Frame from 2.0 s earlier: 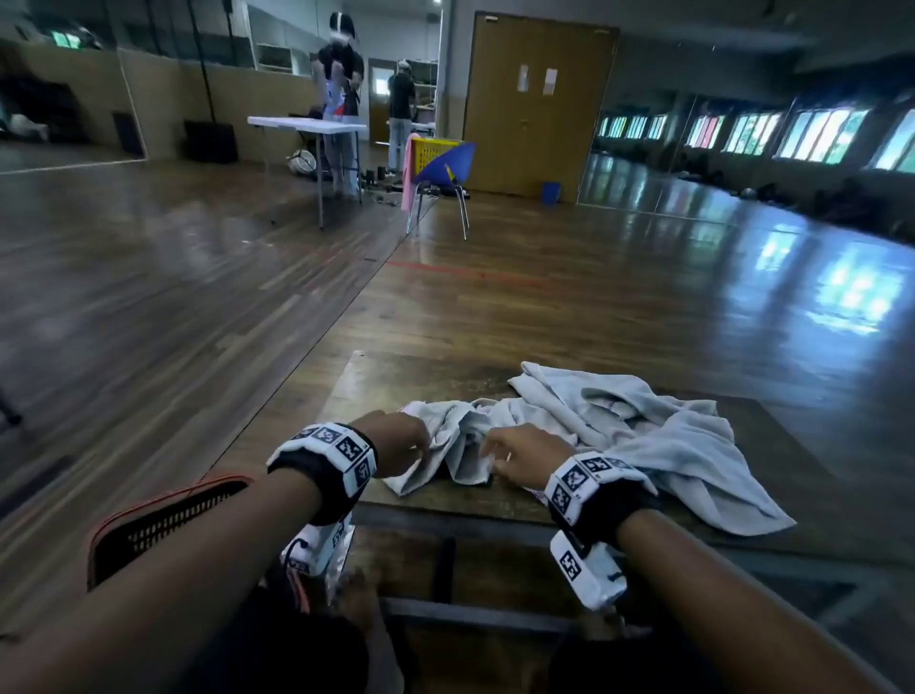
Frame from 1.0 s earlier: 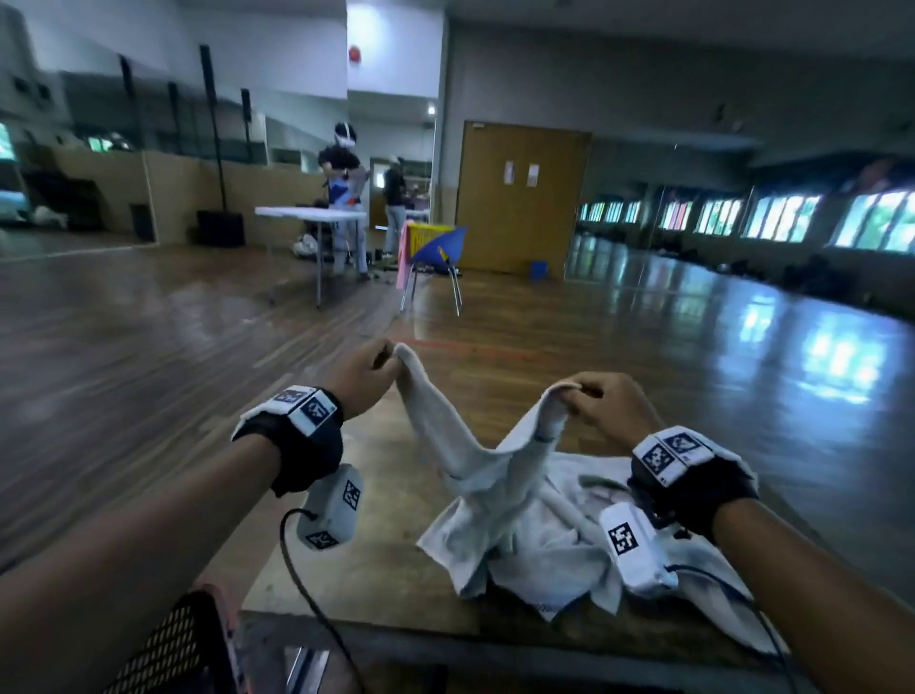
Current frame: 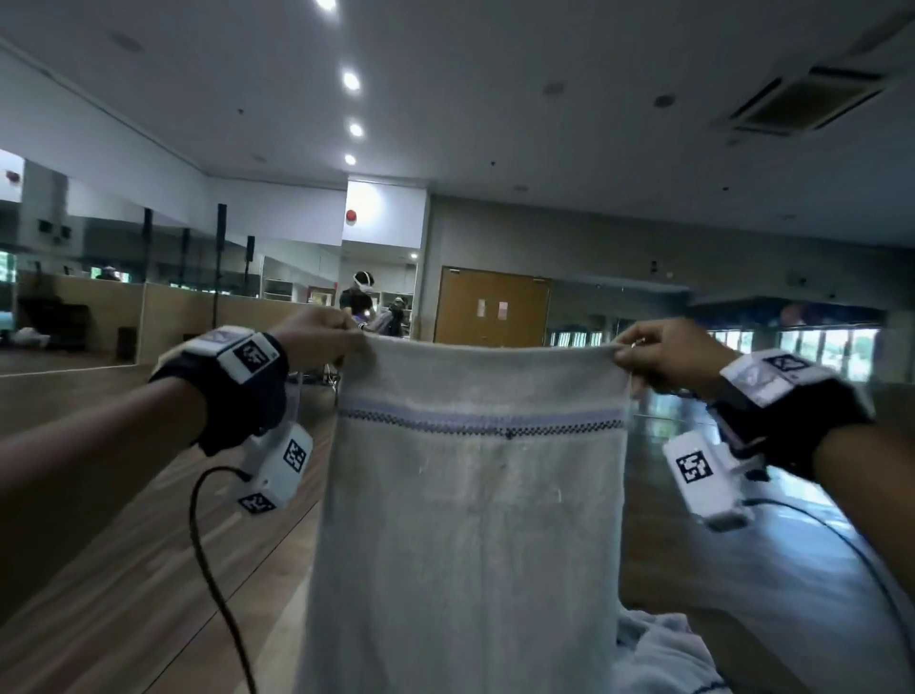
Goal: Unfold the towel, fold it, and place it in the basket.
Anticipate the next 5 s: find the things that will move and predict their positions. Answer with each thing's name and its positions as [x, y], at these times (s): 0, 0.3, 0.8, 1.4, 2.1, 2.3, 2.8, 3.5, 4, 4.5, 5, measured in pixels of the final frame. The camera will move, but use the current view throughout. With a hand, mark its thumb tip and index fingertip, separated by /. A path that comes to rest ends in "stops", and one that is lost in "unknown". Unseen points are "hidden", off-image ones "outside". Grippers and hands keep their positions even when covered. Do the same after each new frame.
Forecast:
white towel with checkered stripe: [469, 551] [470, 555] [483, 489] outside outside outside outside outside outside outside outside
left hand: [366, 345]/[357, 355] [348, 339]/[361, 336] [367, 319]/[360, 328] [352, 597]/[340, 604] outside outside/[345, 691] outside outside/[354, 690] outside [337, 609]/[336, 607] outside
right hand: [614, 356]/[611, 356] [611, 350]/[603, 346] [639, 343]/[633, 338] [577, 603]/[568, 600] outside [557, 691]/[553, 689] [534, 691]/[527, 692] [546, 693]/[539, 675] outside [585, 649]/[578, 640] outside

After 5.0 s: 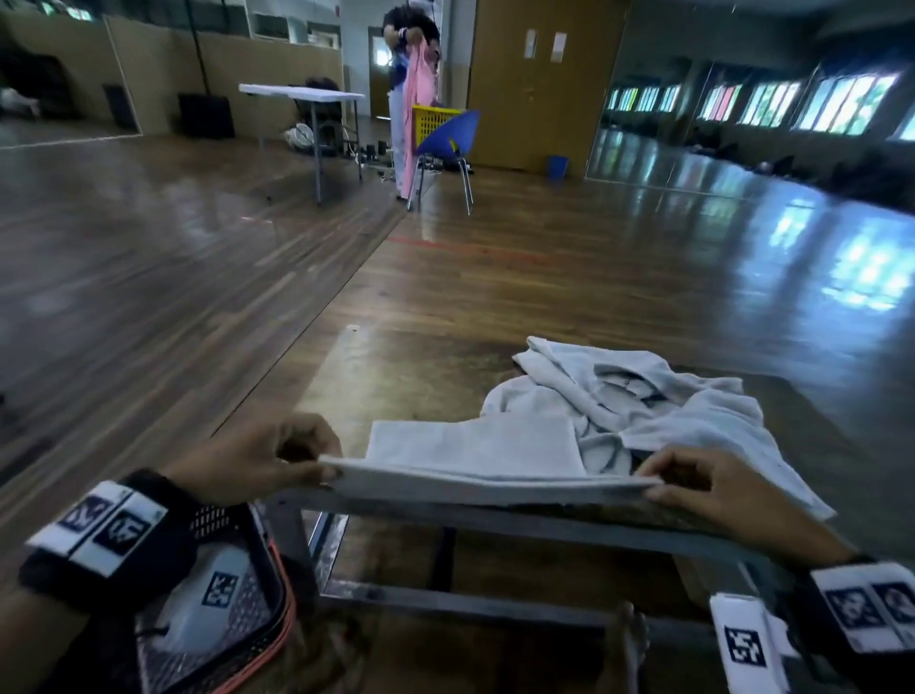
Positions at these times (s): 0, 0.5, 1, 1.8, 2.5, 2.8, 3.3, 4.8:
white towel with checkered stripe: [482, 461] [482, 463] [475, 462] [486, 431] [485, 431] [485, 433] [462, 433] [471, 409]
left hand: [329, 479]/[332, 467] [366, 427]/[367, 417] [369, 423]/[371, 416] [381, 457]/[386, 451] [450, 436]/[443, 402] [418, 451]/[409, 415] [381, 461]/[364, 468] [491, 457]/[492, 442]
right hand: [643, 499]/[636, 490] [587, 411]/[582, 406] [572, 409]/[562, 399] [600, 479]/[584, 469] [466, 433]/[461, 415] [532, 436]/[535, 404] [506, 370]/[509, 366] [521, 375]/[513, 369]

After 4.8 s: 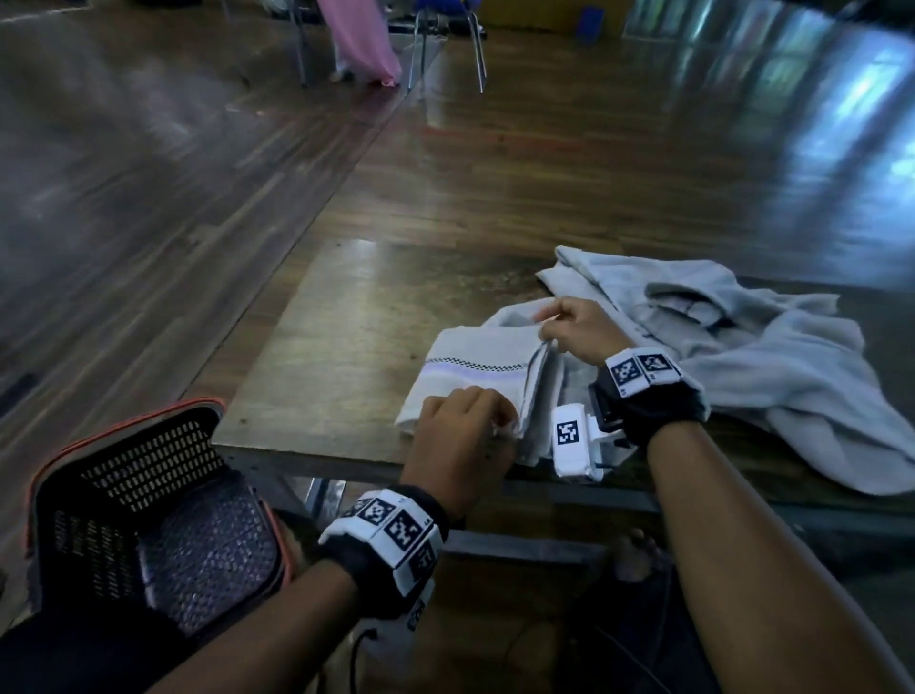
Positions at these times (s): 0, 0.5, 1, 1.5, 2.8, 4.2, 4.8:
white towel with checkered stripe: [479, 379] [507, 384] [513, 385] [507, 396] [478, 440] stops
left hand: [505, 445]/[507, 426] [540, 452]/[539, 439] [537, 420]/[535, 420] [479, 353]/[486, 349] [433, 390]/[414, 384] [433, 369]/[439, 366] [399, 396]/[384, 387]
right hand: [542, 332]/[532, 325] [569, 334]/[559, 323] [569, 348]/[575, 358] [556, 354]/[567, 362] [520, 379]/[531, 372] [526, 374]/[519, 371] [548, 399]/[564, 376]

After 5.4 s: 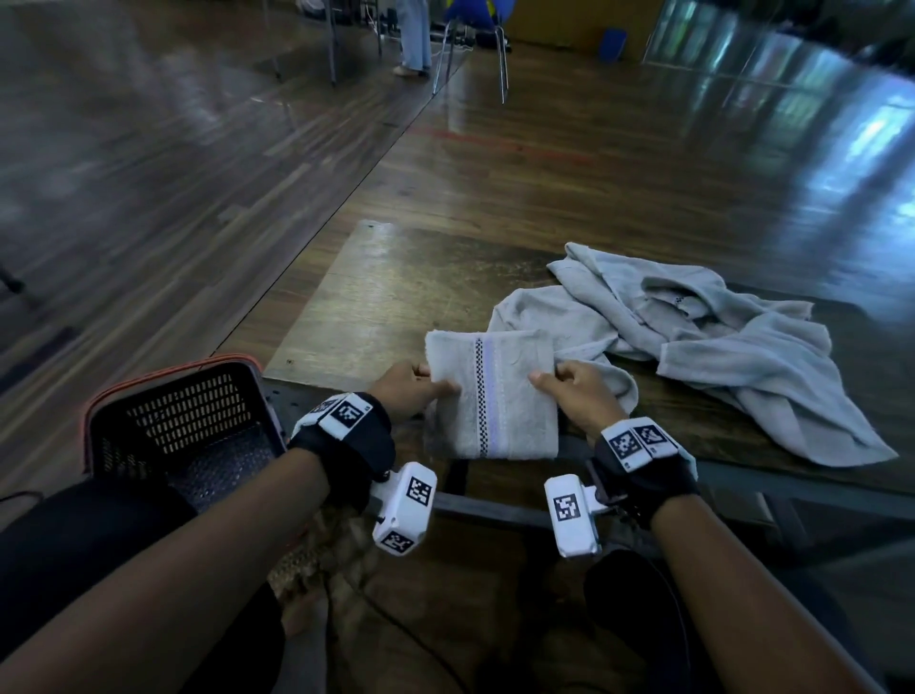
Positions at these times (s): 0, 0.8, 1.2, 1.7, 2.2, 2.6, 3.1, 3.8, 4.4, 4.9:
white towel with checkered stripe: [492, 395] [311, 609] [198, 509] [230, 465] [226, 460] [222, 462] [191, 506] stops
white towel with checkered stripe: [558, 323] [558, 323] [558, 323] [558, 323] [558, 323] [558, 323] [558, 323] [558, 323] [549, 351] [578, 361]
left hand: [457, 387]/[447, 393] [244, 638]/[245, 622] [133, 537]/[147, 516] [187, 478]/[185, 472] [212, 463]/[194, 447] [204, 478]/[195, 466] [118, 403]/[104, 410] [610, 302]/[565, 296] [563, 364]/[561, 353] [539, 343]/[529, 344]
right hand: [529, 372]/[535, 379] [356, 570]/[347, 557] [237, 475]/[240, 479] [256, 447]/[255, 440] [229, 460]/[235, 435] [226, 465]/[238, 462] [198, 412]/[248, 410] [722, 355]/[723, 372] [621, 397]/[634, 372] [688, 387]/[674, 378]

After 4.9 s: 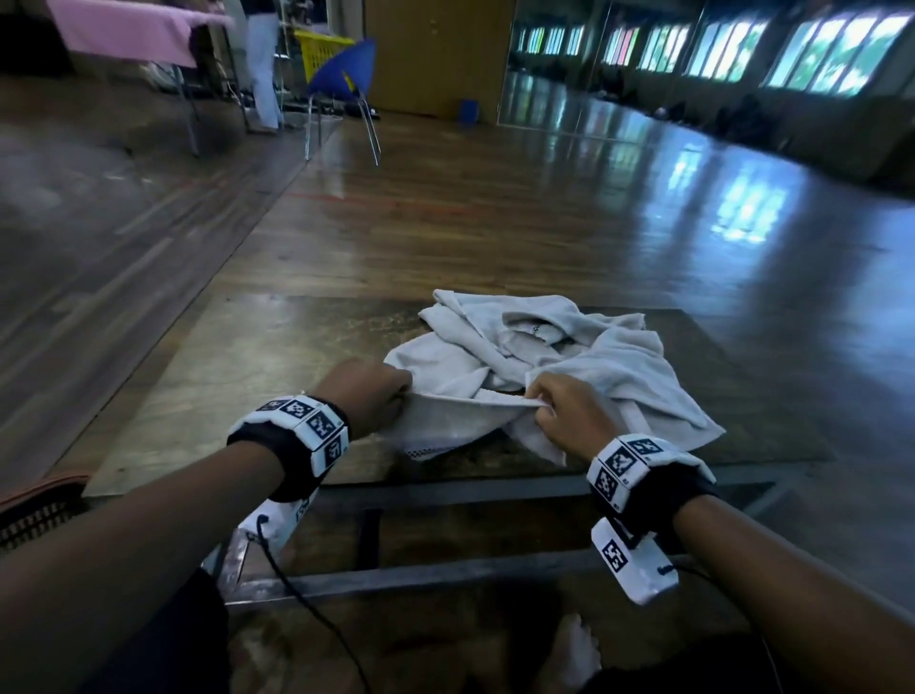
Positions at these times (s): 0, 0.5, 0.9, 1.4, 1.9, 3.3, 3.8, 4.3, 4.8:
white towel with checkered stripe: [460, 401] [476, 298] [493, 222] [406, 40] [378, 265] [381, 462] [387, 475] [393, 454] [393, 471]
left hand: [402, 395]/[394, 397] [301, 104]/[301, 114] outside unknown
right hand: [542, 410]/[529, 404] [615, 152]/[604, 154] outside unknown

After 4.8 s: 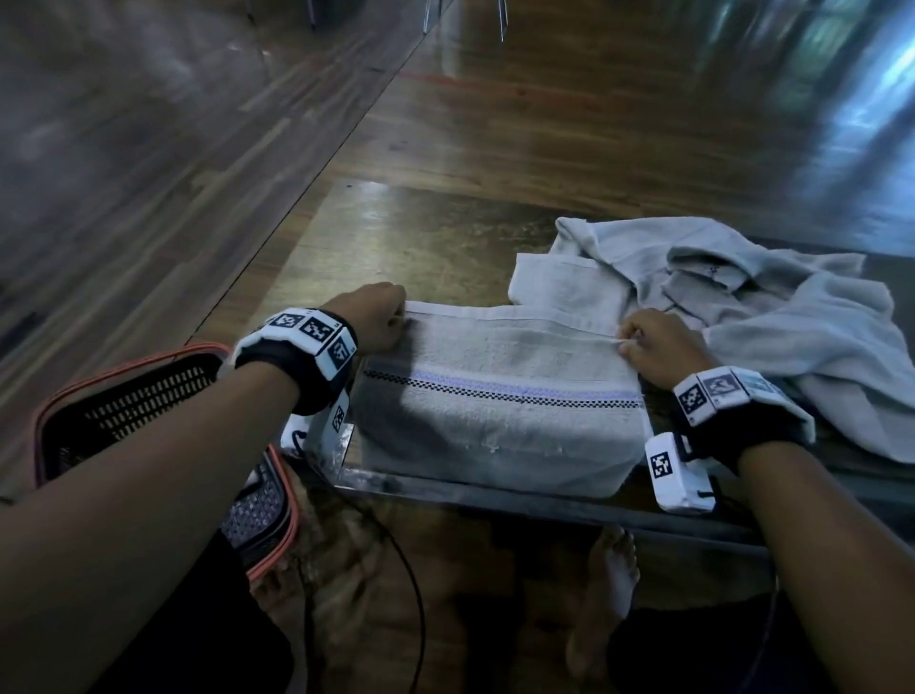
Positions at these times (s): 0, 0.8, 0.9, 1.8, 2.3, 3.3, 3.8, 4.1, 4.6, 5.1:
white towel with checkered stripe: [500, 401] [502, 428] [503, 438] [506, 559] [510, 606] [489, 409] [492, 382] [487, 398] [483, 390] [487, 388]
left hand: [399, 321]/[394, 321] [373, 351]/[370, 342] [368, 364]/[364, 357] [334, 422]/[342, 408] [290, 538]/[280, 545] [320, 439]/[312, 433] [356, 347]/[354, 334] [347, 389]/[346, 380] [352, 329]/[347, 321] [365, 333]/[368, 327]
right hand: [618, 346]/[619, 348] [654, 383]/[650, 379] [659, 397]/[659, 395] [702, 479]/[696, 477] [725, 552]/[718, 551] [666, 481]/[661, 478] [639, 355]/[631, 355] [625, 402]/[624, 403] [621, 352]/[621, 353] [609, 360]/[608, 358]

